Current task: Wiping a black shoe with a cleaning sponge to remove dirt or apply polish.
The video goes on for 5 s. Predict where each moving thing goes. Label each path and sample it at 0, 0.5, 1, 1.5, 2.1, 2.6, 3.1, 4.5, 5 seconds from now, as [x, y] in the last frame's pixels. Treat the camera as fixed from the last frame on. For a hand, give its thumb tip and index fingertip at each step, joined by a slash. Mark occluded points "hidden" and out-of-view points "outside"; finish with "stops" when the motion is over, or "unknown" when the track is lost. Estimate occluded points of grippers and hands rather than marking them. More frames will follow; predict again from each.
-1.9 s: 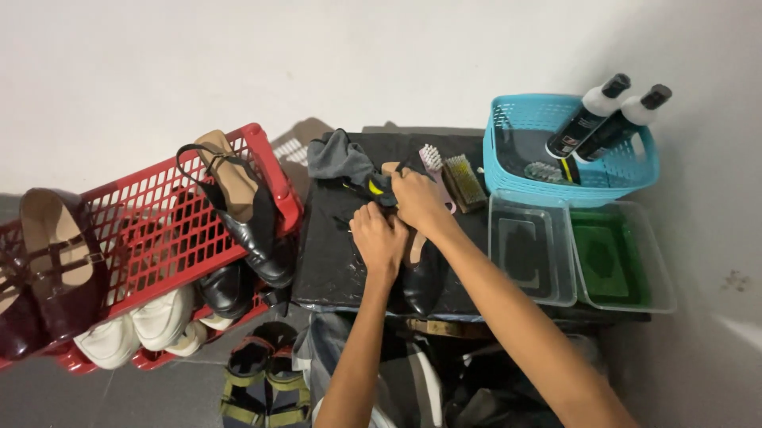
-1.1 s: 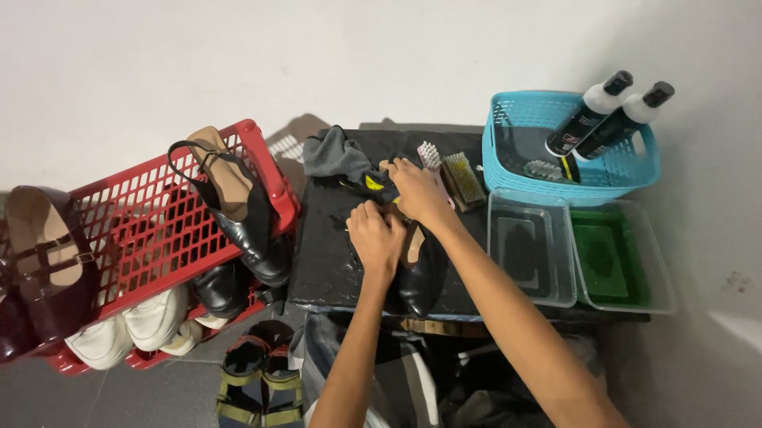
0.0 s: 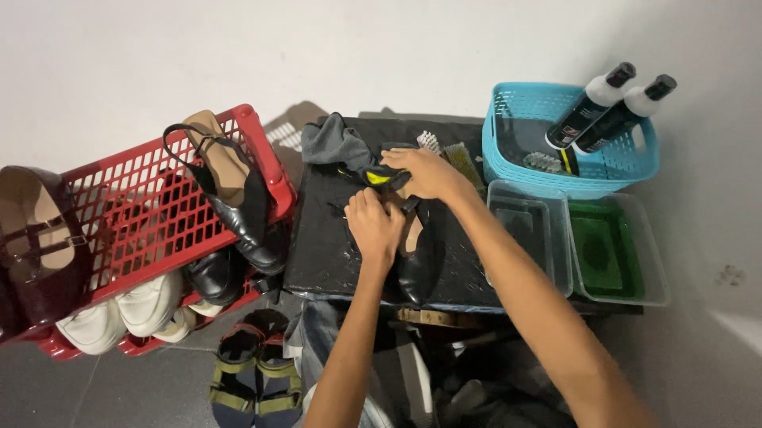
dark grey and yellow cleaning cloth: [387, 178] [406, 141] [383, 149] [374, 163] [370, 164] [387, 140] [391, 152] [376, 170] [380, 161]
right hand: [407, 181]/[377, 155] [394, 147]/[393, 129] [391, 162]/[387, 136] [390, 175]/[384, 157] [382, 161]/[388, 149] [398, 152]/[396, 133] [406, 167]/[408, 157] [391, 174]/[389, 159] [398, 172]/[388, 146]

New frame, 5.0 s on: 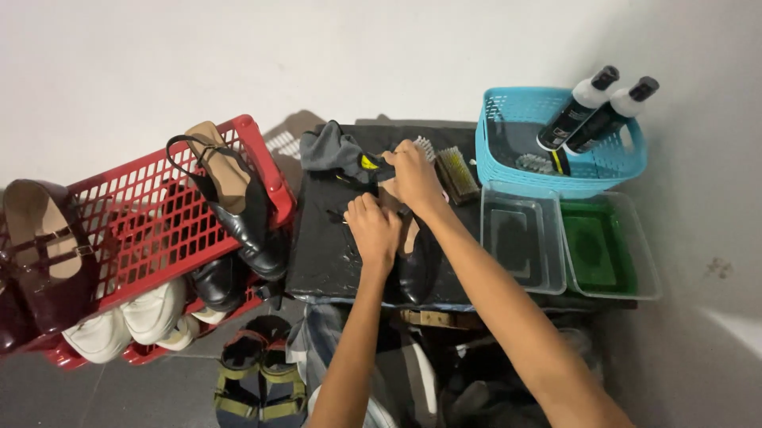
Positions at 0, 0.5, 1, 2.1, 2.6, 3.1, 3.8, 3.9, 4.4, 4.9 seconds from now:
dark grey and yellow cleaning cloth: [377, 168] [376, 167] [376, 167] [394, 174] [407, 116] [379, 154] [372, 165] [372, 175] stops
right hand: [395, 177]/[385, 153] [399, 167]/[395, 151] [392, 175]/[396, 164] [395, 183]/[387, 158] [398, 120]/[399, 118] [383, 164]/[374, 139] [396, 165]/[391, 135] [391, 173]/[378, 158] [381, 182]/[372, 158] [391, 178]/[376, 156]

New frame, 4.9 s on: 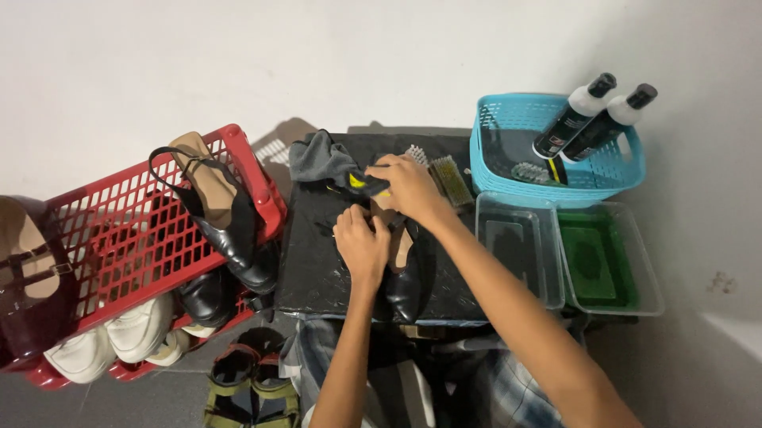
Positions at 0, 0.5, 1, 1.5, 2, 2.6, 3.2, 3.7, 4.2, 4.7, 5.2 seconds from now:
dark grey and yellow cleaning cloth: [368, 185] [372, 183] [370, 194] [367, 189] [380, 162] [368, 188] [377, 173] [389, 139] [387, 145] [381, 157] [376, 183]
left hand: [374, 221]/[370, 222] [374, 221]/[371, 222] [375, 224]/[370, 222] [374, 224]/[372, 223] [372, 225]/[372, 222] [373, 224]/[371, 222] [372, 223]/[370, 221] [373, 222]/[371, 222] [376, 214]/[371, 196] [376, 220]/[385, 214] [370, 223]/[366, 210]
right hand: [386, 189]/[370, 167] [389, 191]/[375, 168] [387, 197]/[382, 183] [381, 200]/[373, 181] [394, 178]/[381, 151] [375, 197]/[372, 180] [380, 186]/[379, 164] [380, 145]/[381, 124] [381, 148]/[385, 130] [373, 170]/[373, 144] [380, 203]/[366, 174]

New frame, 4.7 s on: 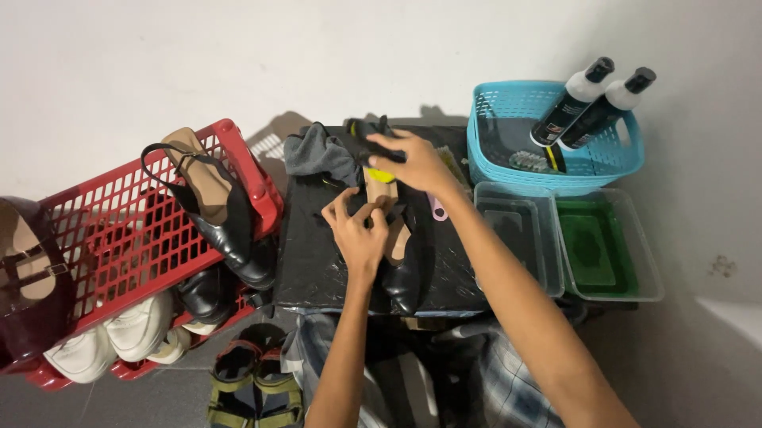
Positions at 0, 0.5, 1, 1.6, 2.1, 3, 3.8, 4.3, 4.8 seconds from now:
dark grey and yellow cleaning cloth: [375, 149] [371, 175] [370, 179] [376, 188] [381, 189] [376, 188] [372, 182] [371, 185] [368, 175]
left hand: [372, 213]/[382, 206] [366, 216]/[362, 203] [369, 217]/[366, 207] [367, 216]/[365, 213] [366, 218]/[364, 211] stops
right hand: [367, 162]/[367, 136] [376, 195]/[361, 167] [375, 196]/[378, 182] [384, 207]/[371, 171] [389, 200]/[373, 168] [383, 200]/[374, 172] [379, 195]/[372, 160] [373, 201]/[373, 165] [373, 185]/[374, 155]

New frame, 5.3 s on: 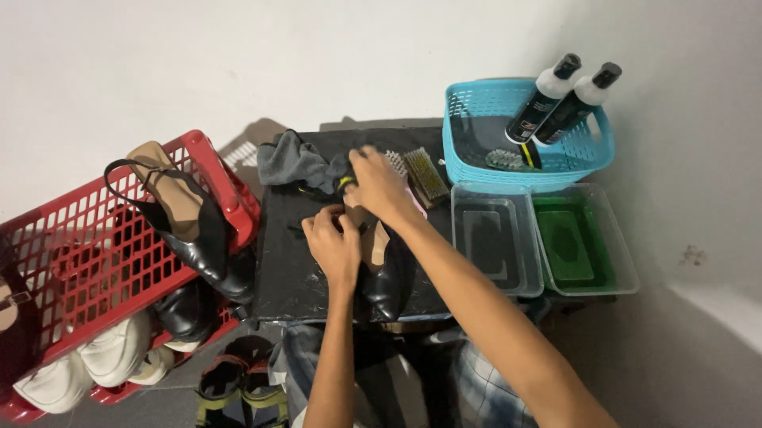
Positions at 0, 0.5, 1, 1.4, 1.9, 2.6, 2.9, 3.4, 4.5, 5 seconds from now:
dark grey and yellow cleaning cloth: [344, 175] [342, 185] [347, 159] [355, 173] [337, 180] [343, 177] [364, 139] [354, 189] [350, 185] [354, 178]
right hand: [348, 189]/[351, 155] [351, 192]/[343, 166] [348, 173]/[363, 150] [345, 181]/[361, 156] [349, 187]/[336, 153] [346, 190]/[348, 156] [354, 159]/[362, 131] [370, 207]/[359, 173] [358, 195]/[363, 170] [368, 181]/[361, 162]

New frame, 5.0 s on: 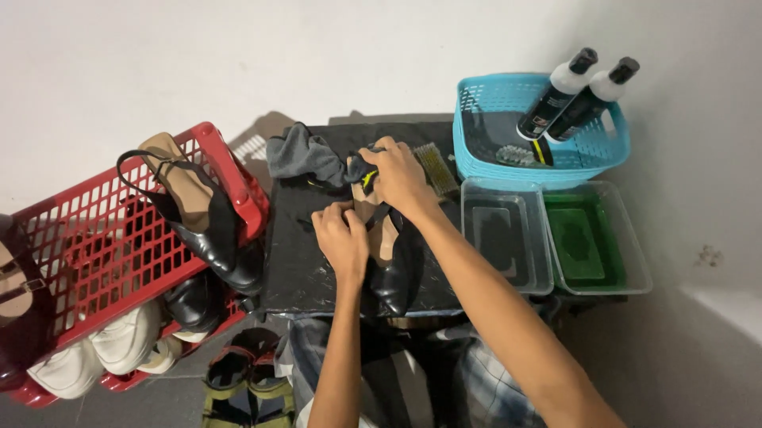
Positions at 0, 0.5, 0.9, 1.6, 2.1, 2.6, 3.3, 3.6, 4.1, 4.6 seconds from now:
dark grey and yellow cleaning cloth: [363, 172] [368, 171] [369, 178] [368, 175] [366, 172] [355, 175] [354, 173] [356, 177] [366, 137] [368, 135]
left hand: [345, 217]/[355, 213] [346, 217]/[355, 214] [345, 216]/[354, 212] [346, 218]/[349, 197] [348, 216]/[346, 189] [351, 211]/[347, 193] [348, 216]/[348, 197] [349, 214]/[349, 200] [370, 206]/[349, 213] [380, 198]/[360, 190]
right hand: [377, 175]/[370, 156] [389, 175]/[371, 151] [388, 183]/[377, 161] [376, 190]/[375, 158] [367, 176]/[378, 158] [365, 193]/[367, 166] [370, 182]/[375, 164] [360, 190]/[370, 163] [362, 152]/[378, 119] [366, 150]/[373, 117]

